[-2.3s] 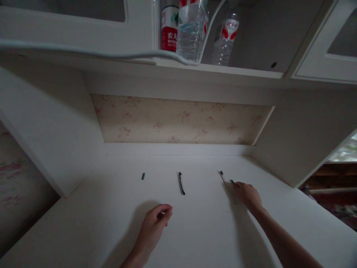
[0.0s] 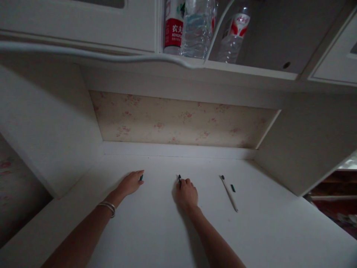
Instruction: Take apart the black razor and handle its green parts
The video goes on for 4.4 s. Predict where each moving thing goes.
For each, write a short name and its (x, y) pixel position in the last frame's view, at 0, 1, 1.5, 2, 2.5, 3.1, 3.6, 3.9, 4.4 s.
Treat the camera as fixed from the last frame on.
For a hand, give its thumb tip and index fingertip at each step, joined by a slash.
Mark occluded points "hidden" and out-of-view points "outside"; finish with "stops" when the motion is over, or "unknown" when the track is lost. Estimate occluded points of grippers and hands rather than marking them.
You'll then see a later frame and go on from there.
green razor cartridge: (141, 178) (158, 198) (162, 206) stops
black razor handle: (180, 184) (173, 223) (171, 230) (171, 231) stops
left hand: (142, 182)/(146, 173) (153, 199)/(159, 194) (157, 208)/(162, 201) (159, 211)/(165, 203) (158, 210)/(164, 205) (157, 208)/(162, 205) (157, 206)/(163, 203) (158, 208)/(164, 202) (159, 212)/(164, 203)
right hand: (179, 183)/(179, 183) (175, 205)/(168, 218) (170, 214)/(169, 230) (170, 215)/(167, 230) (170, 216)/(168, 231) (172, 215)/(169, 229) (171, 215)/(169, 231) (172, 215)/(169, 230) (169, 217)/(168, 233)

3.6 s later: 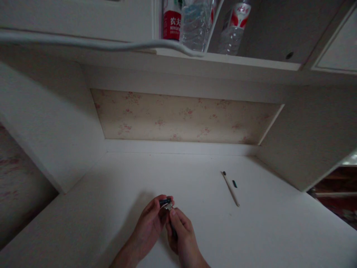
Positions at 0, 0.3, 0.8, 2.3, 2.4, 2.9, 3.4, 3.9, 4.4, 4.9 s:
left hand: (159, 200)/(165, 198) (160, 202)/(165, 197) (161, 206)/(166, 197) (162, 208)/(168, 200) stops

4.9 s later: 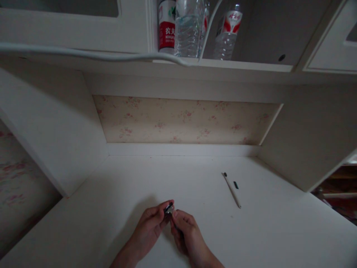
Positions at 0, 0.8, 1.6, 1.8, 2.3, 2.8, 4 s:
green razor cartridge: (168, 208) (168, 208) (168, 209) (167, 210) (167, 211) (167, 207) (169, 196)
black razor handle: (178, 229) (177, 228) (176, 228) (176, 229) (177, 233) (177, 231) (177, 210)
left hand: (164, 211)/(169, 205) (163, 212)/(167, 205) (162, 212)/(166, 207) (162, 213)/(167, 207) (163, 214)/(169, 208) (161, 210)/(165, 204) (168, 208)/(167, 197)
right hand: (174, 208)/(175, 227) (172, 212)/(173, 230) (172, 215)/(172, 231) (172, 213)/(172, 231) (173, 212)/(169, 229) (170, 215)/(166, 225) (173, 212)/(172, 204)

